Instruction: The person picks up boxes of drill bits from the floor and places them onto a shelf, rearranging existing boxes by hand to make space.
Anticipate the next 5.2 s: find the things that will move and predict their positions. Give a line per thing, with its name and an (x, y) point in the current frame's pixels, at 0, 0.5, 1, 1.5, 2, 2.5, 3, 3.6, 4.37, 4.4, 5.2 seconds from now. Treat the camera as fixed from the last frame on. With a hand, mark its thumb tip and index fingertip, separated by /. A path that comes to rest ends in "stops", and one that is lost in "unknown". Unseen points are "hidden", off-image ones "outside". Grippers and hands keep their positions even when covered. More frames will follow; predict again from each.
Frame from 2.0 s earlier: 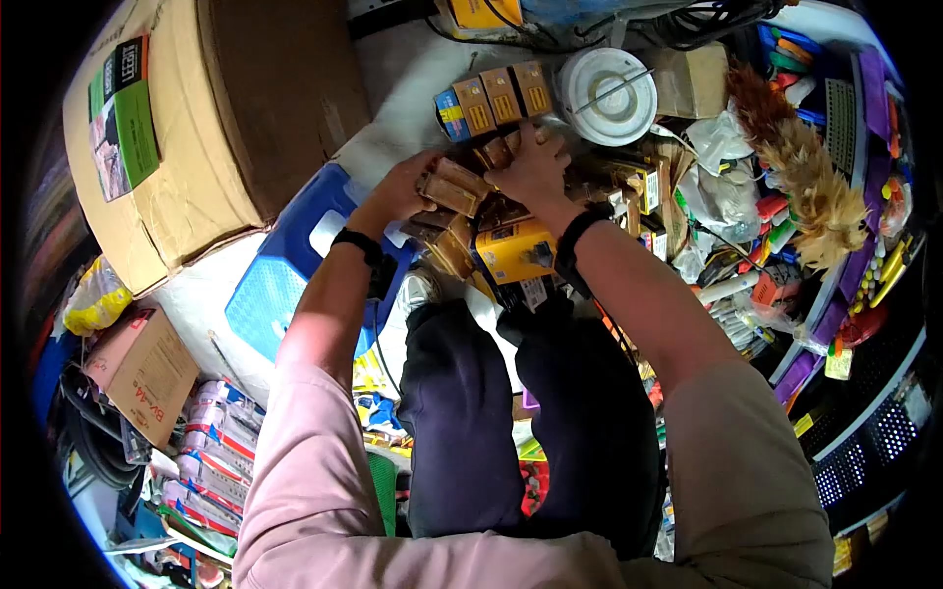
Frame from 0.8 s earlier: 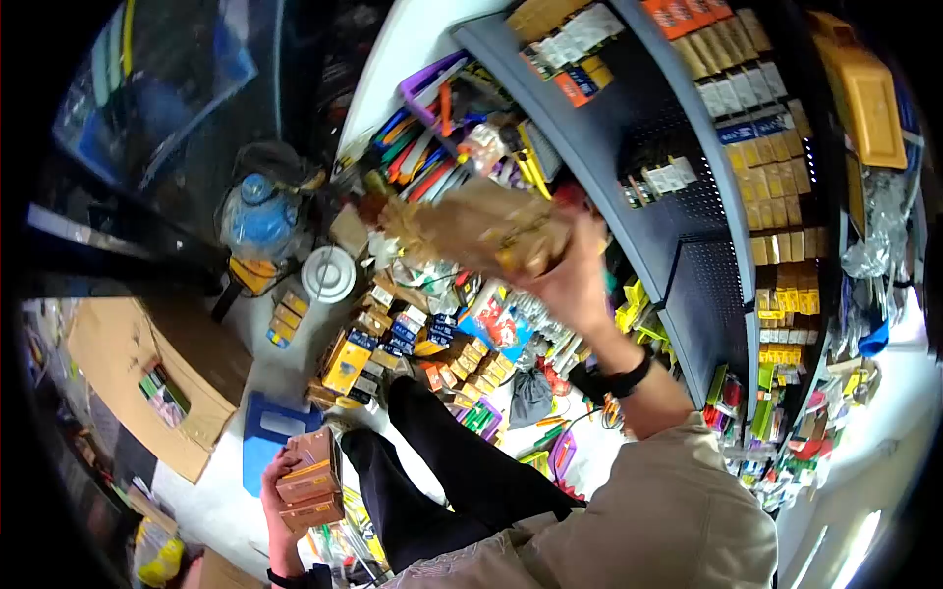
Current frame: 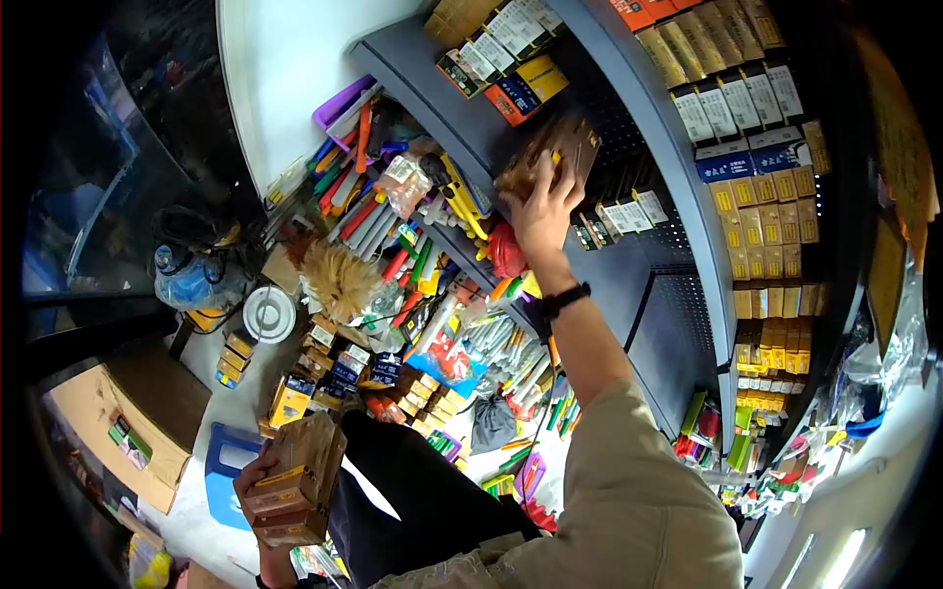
stack of brown drill bit boxes: (553, 155) (563, 121) (541, 136) stops
brown drill bit box with yellow stripe: (295, 468) (316, 431) (457, 278) (586, 122) (580, 112) (583, 116) (583, 127) (594, 133) stops
brown drill bit box with yellow stripe: (292, 526) (326, 502) (462, 363) (568, 139) (561, 125) (563, 129) (566, 136) (574, 143) (567, 137) (567, 137) (575, 145)
left hand: (281, 480)/(256, 464) (305, 455)/(282, 436) (417, 379)/(438, 369) (391, 453)/(387, 416) (348, 419)/(323, 371) (360, 405)/(338, 362) (326, 411)/(298, 366) (336, 379)/(311, 337) (502, 176)/(507, 147) (508, 172)/(512, 142) (515, 154)/(526, 130)
right hand: (504, 191)/(544, 148) (510, 144)/(555, 104) (491, 331)/(466, 300) (598, 119)/(602, 127) (546, 125)/(606, 118) (552, 126)/(604, 118) (558, 133)/(599, 136) (573, 145)/(614, 142) (552, 159)/(575, 144) (552, 160)/(574, 145) (539, 153)/(558, 142)

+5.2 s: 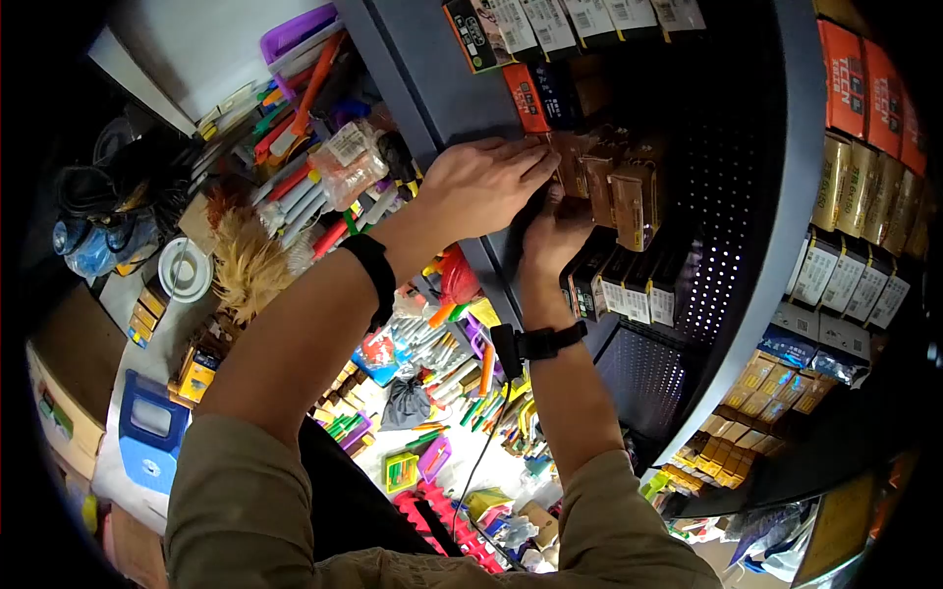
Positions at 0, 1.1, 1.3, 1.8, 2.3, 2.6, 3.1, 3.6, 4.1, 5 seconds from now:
brown drill bit box with yellow stripe: (635, 199) (636, 155) (636, 184) (626, 213) (643, 177) (619, 250) (612, 295) (646, 224) (624, 178) (615, 144)
brown drill bit box with yellow stripe: (601, 187) (602, 157) (607, 177) (592, 222) (605, 195) (557, 281) (533, 341) (605, 256) (555, 273) (528, 273)
left hand: (517, 180)/(547, 150) (529, 197)/(582, 146) (519, 205)/(586, 179) (517, 227)/(584, 198) (518, 222)/(558, 173) (508, 222)/(536, 177) (520, 211)/(549, 176) (508, 253)/(578, 207) (496, 256)/(568, 210) (467, 261)/(544, 231)
right hand: (550, 180)/(580, 171) (593, 150)/(669, 154) (597, 189)/(661, 182) (641, 251)/(647, 224) (669, 187)/(643, 169) (638, 298)/(606, 252) (634, 326)/(597, 283) (682, 240)/(643, 203) (589, 249)/(582, 232) (608, 165)/(644, 157)

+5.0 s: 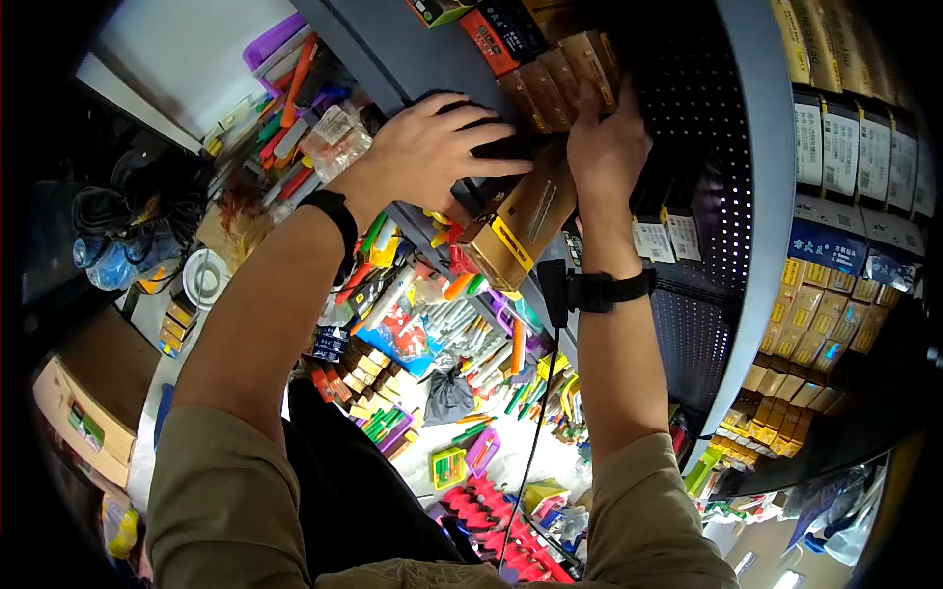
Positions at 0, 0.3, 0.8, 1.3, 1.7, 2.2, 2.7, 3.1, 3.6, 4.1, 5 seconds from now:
pair of black boxes with white labels: (669, 233) (669, 233) (669, 233) (674, 212) (712, 218) (648, 64) (637, 69) (633, 72) (628, 61) (635, 72) (635, 72)
black box with white label: (641, 239) (641, 239) (641, 239) (641, 239) (641, 239) (641, 239) (641, 239) (641, 239) (641, 239) (641, 239) (704, 216)
left hand: (457, 213)/(529, 166) (457, 213)/(529, 164) (460, 203)/(523, 150) (463, 204)/(514, 145) (460, 212)/(511, 148) stops
right hand: (581, 84)/(624, 74) (579, 108)/(634, 96) (540, 247)/(530, 258) (634, 193)/(714, 237) (688, 233)/(710, 243) (602, 56)/(707, 90) (616, 54)/(690, 79) (647, 56)/(677, 97) (607, 24)/(647, 9) (666, 113)/(736, 123) (716, 246)/(708, 237)

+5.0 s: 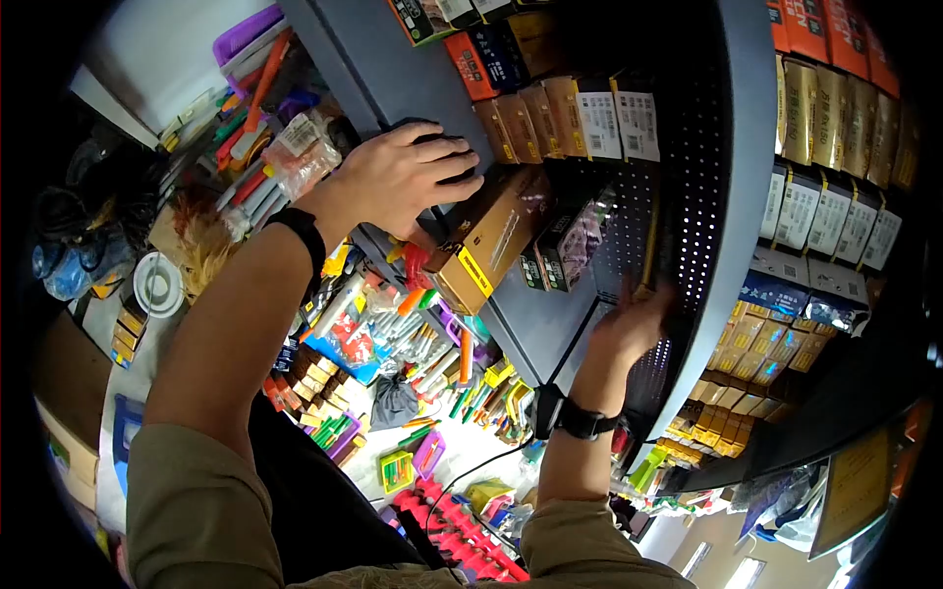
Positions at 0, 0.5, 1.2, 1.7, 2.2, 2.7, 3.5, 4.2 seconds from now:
brown drill bit box with yellow stripe: (489, 240) (489, 240) (489, 240) (490, 236) (590, 256) (584, 255) (554, 195) (650, 473)
black box with white label: (657, 250) (669, 101) (677, 123) (676, 120) (676, 120) (676, 120) hidden hidden
left hand: (422, 225)/(475, 178) (421, 236)/(473, 178) (420, 236)/(465, 177) (434, 211)/(467, 175) (439, 242)/(469, 171) (441, 240)/(469, 171) (161, 424)/(142, 394) unknown
right hand: (666, 278)/(658, 267) (665, 111)/(670, 143) (655, 134)/(660, 145) (483, 264)/(478, 255) (595, 288)/(595, 281) (553, 264)/(597, 246) (514, 213)/(589, 211) (266, 538)/(214, 495)

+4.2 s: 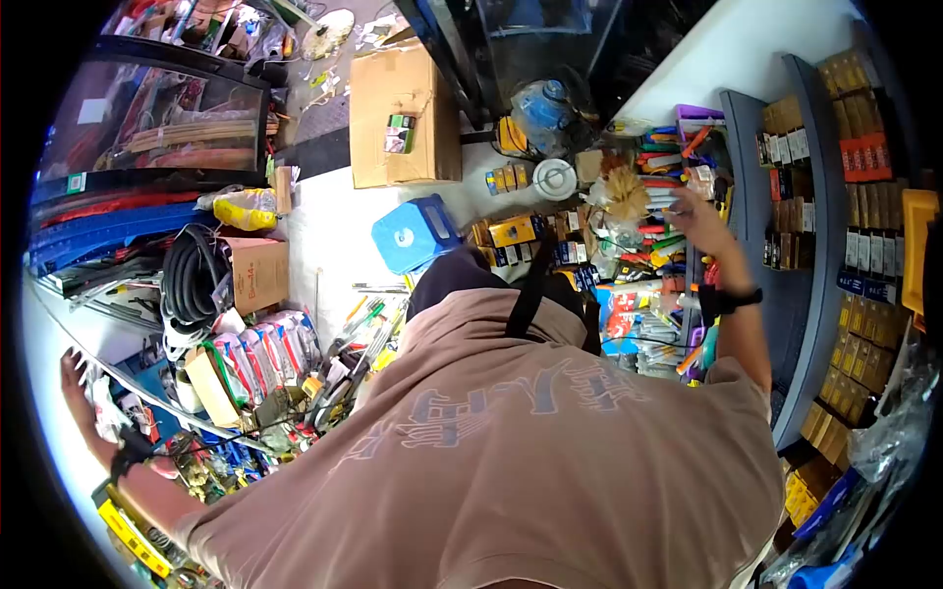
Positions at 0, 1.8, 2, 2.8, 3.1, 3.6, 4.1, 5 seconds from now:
bunch of three brown drill bit boxes: (510, 178) (510, 178) (510, 178) (510, 178) (508, 179) (506, 181) (506, 180) (619, 212)
blue drill bit box: (491, 183) (491, 183) (491, 183) (491, 183) (489, 183) (491, 183) (484, 183) (652, 257)

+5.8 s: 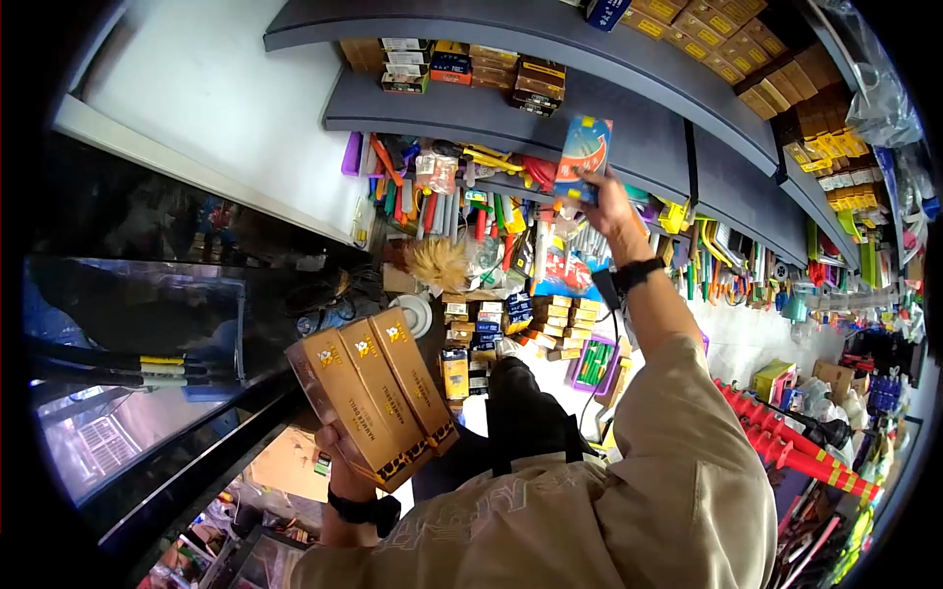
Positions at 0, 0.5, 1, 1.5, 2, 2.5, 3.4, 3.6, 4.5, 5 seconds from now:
bunch of three brown drill bit boxes: (373, 398) (379, 418) (462, 386) (620, 254) (594, 112) (541, 85) (526, 78) (542, 60) (516, 79) (516, 79)
blue drill bit box: (584, 159) (575, 94) (592, 102) (592, 102) hidden hidden hidden hidden hidden hidden
green and black box: (323, 464) (323, 464) (323, 464) (323, 464) (323, 464) (323, 464) (323, 464) (323, 464) (327, 463) (296, 514)
left hand: (327, 433)/(342, 373) (330, 462)/(345, 404) (411, 424)/(407, 356) (576, 264)/(525, 218) (405, 385)/(384, 358) (412, 388)/(393, 364) (330, 445)/(315, 442) (330, 479)/(321, 484) (337, 465)/(309, 463) (318, 549)/(260, 533)
right hand: (578, 165)/(580, 154) (565, 98)/(584, 89) (561, 142)/(558, 136) (597, 243)/(577, 201) (613, 78)/(600, 71) (569, 47)/(559, 47) (531, 64)/(547, 53) (555, 47)/(536, 41) (454, 331)/(446, 301) (339, 551)/(283, 487)

